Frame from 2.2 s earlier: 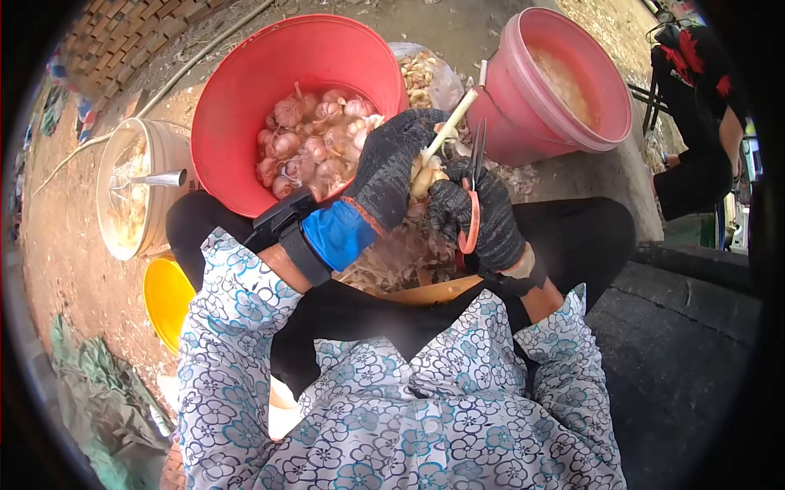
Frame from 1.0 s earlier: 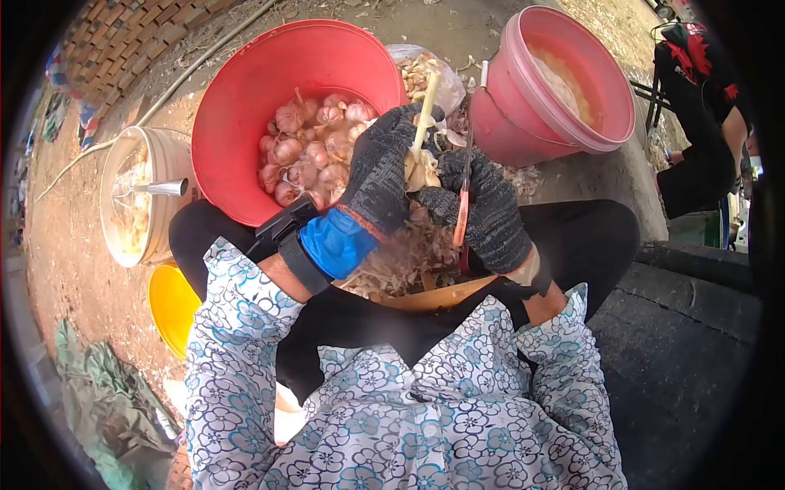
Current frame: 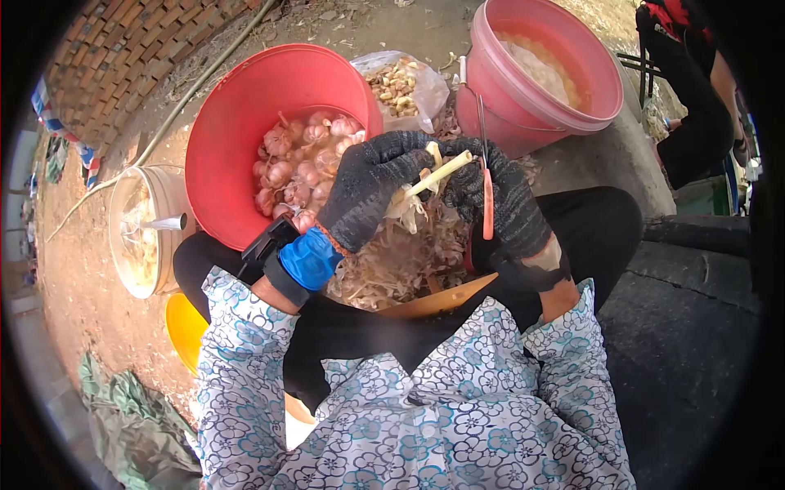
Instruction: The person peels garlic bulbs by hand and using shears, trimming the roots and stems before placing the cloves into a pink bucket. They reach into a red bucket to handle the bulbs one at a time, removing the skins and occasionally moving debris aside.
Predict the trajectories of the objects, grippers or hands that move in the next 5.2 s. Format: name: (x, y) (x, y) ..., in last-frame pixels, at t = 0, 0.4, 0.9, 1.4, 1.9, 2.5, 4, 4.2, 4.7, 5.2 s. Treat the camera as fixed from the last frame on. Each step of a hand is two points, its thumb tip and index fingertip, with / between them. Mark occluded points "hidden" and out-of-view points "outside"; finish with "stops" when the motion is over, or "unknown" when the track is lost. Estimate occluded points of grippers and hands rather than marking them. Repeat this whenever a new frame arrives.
scissors with orange-red handles: (486, 171) (466, 183) (448, 213) (479, 181) (483, 183) (474, 200) (469, 175) (468, 174) (443, 176) (467, 184)
garlic bulb with long stem: (408, 198) (396, 207) (386, 201) (419, 203) (417, 212) (426, 218) (413, 216) (407, 214) (413, 219) (394, 213)
garlic clove: (433, 152) (437, 168) (429, 176) (439, 166) (439, 172) (441, 174) hidden hidden hidden hidden
left hand: (421, 167)/(430, 151) (421, 176)/(431, 168) (410, 214)/(426, 164) (424, 185)/(438, 163) (411, 179)/(429, 157) (426, 196)/(439, 160) (432, 216)/(436, 181) (429, 215)/(433, 183) (432, 240)/(432, 181) (406, 225)/(403, 177)
right hand: (475, 171)/(455, 153) (476, 196)/(463, 156) (462, 222)/(450, 194) (463, 175)/(447, 172) (470, 183)/(460, 179) (461, 193)/(449, 185) (475, 182)/(474, 165) (473, 185)/(473, 169) (451, 187)/(452, 173) (471, 191)/(467, 163)

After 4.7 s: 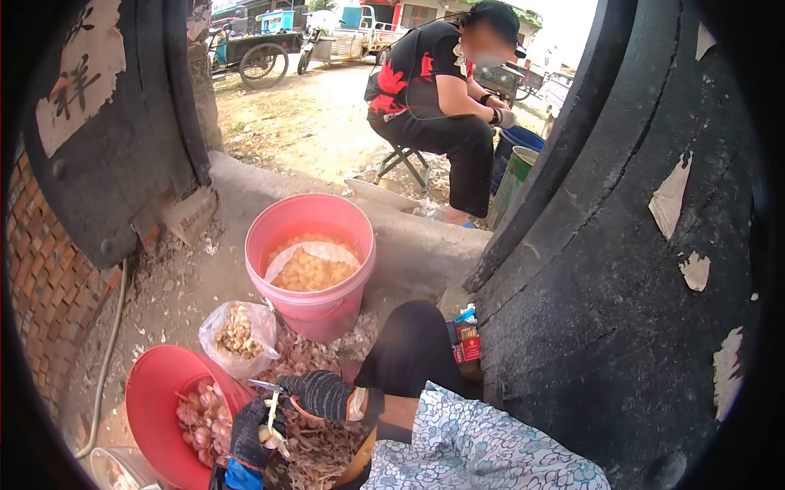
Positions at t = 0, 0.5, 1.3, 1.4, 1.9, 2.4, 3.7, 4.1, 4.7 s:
scissors with orange-red handles: (285, 392) (288, 395) (280, 404) (284, 403) (308, 295) (277, 420) (304, 382) (311, 352) (310, 420)
left hand: (282, 437)/(270, 404) (276, 435)/(260, 408) (269, 411)/(281, 415) (265, 410)/(279, 411) (238, 395)/(263, 393) (262, 407)/(267, 395) (263, 408)/(261, 394) (252, 405)/(251, 391) (260, 410)/(257, 396)
right hand: (293, 395)/(289, 387) (292, 397)/(280, 383) (286, 413)/(278, 395) (292, 411)/(281, 395) (292, 302)/(284, 284) (280, 420)/(260, 405) (303, 387)/(290, 382) (300, 364)/(296, 367) (311, 424)/(297, 418)

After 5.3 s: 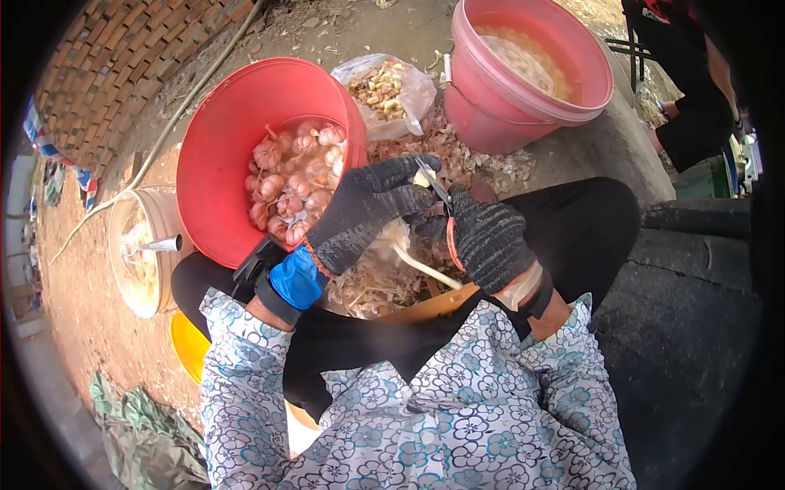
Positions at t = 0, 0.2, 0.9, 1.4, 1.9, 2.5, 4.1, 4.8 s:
scissors with orange-red handles: (449, 214) (450, 217) (465, 194) (467, 190) (481, 174) (446, 201) (521, 175) (478, 178)
garlic clove: (423, 178) (421, 172) (422, 194) (429, 193) (419, 181) (421, 182) (424, 208) hidden
left hand: (420, 195)/(432, 169) (414, 192)/(424, 177) (417, 199)/(413, 186) (415, 198)/(416, 182) (418, 197)/(422, 169) (406, 204)/(419, 176) (420, 214)/(429, 170) (403, 196)/(414, 188)
right hand: (453, 218)/(458, 203) (458, 224)/(455, 194) (449, 191)/(451, 171) (453, 192)/(451, 173) (466, 185)/(467, 171) (457, 209)/(449, 185) (475, 196)/(462, 169) (465, 173)/(460, 150)

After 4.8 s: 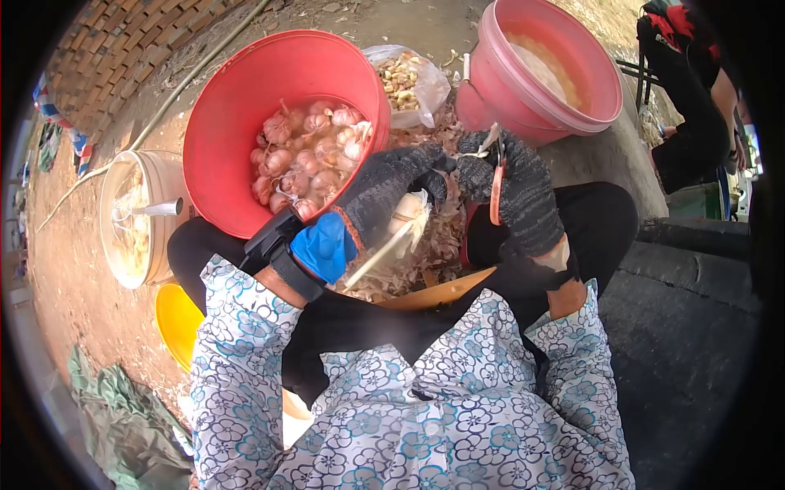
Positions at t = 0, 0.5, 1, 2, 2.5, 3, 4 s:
scissors with orange-red handles: (499, 169) (442, 201) (462, 189) (509, 166) (484, 203) (478, 222) (488, 188)
garlic bulb with long stem: (410, 217) (410, 203) (411, 202) (412, 199) (411, 202) (402, 225) (414, 198)
garlic clove: hidden hidden hidden (470, 150) (446, 153) (451, 168) (445, 153)
left hand: (434, 175)/(443, 170) (409, 140)/(431, 143) (429, 135)/(434, 124) (444, 163)/(453, 149) (446, 170)/(444, 155) (441, 186)/(442, 163) (440, 157)/(446, 147)
right hand: (488, 164)/(485, 142) (445, 207)/(434, 187) (456, 185)/(445, 171) (473, 180)/(471, 148) (487, 197)/(481, 169) (474, 218)/(458, 214) (475, 180)/(446, 179)

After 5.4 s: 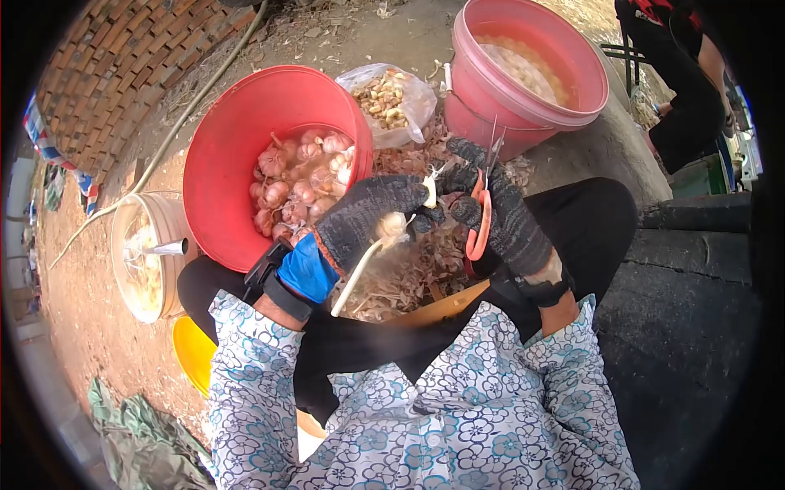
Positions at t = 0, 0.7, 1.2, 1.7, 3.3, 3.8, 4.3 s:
scissors with orange-red handles: (483, 187) (466, 200) (473, 188) (476, 192) (481, 192) (457, 222) (462, 243)
garlic bulb with long stem: (390, 229) (399, 244) (402, 257) (396, 230) (416, 164) (423, 176) (428, 193)
garlic clove: (429, 191) (442, 210) (431, 206) (423, 185) hidden hidden hidden
left hand: (414, 202)/(432, 200) (438, 207)/(442, 198) (432, 214)/(431, 199) (415, 181)/(427, 170) (414, 185)/(421, 164) (424, 193)/(427, 171) (430, 214)/(433, 184)
right hand: (466, 219)/(441, 177) (464, 191)/(453, 177) (463, 195)/(456, 192) (487, 196)/(478, 172) (481, 195)/(471, 167) (461, 224)/(455, 206) (455, 253)/(443, 246)

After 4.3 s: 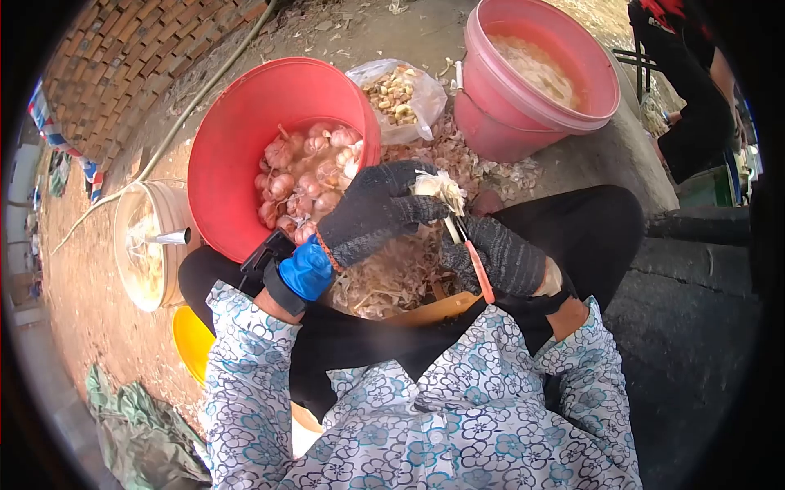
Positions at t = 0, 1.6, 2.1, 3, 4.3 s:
scissors with orange-red handles: (467, 243) (469, 207) (456, 193) (466, 227) (484, 198)
garlic bulb with long stem: (435, 191) (379, 150) hidden hidden hidden
left hand: (437, 212)/(441, 181) (372, 137)/(399, 131) (416, 179)/(436, 174) (424, 188)/(428, 168) (431, 198)/(436, 176)
right hand: (460, 252)/(448, 245) (453, 232)/(437, 220) (448, 191)/(437, 175) (465, 226)/(457, 205) (473, 200)/(459, 191)

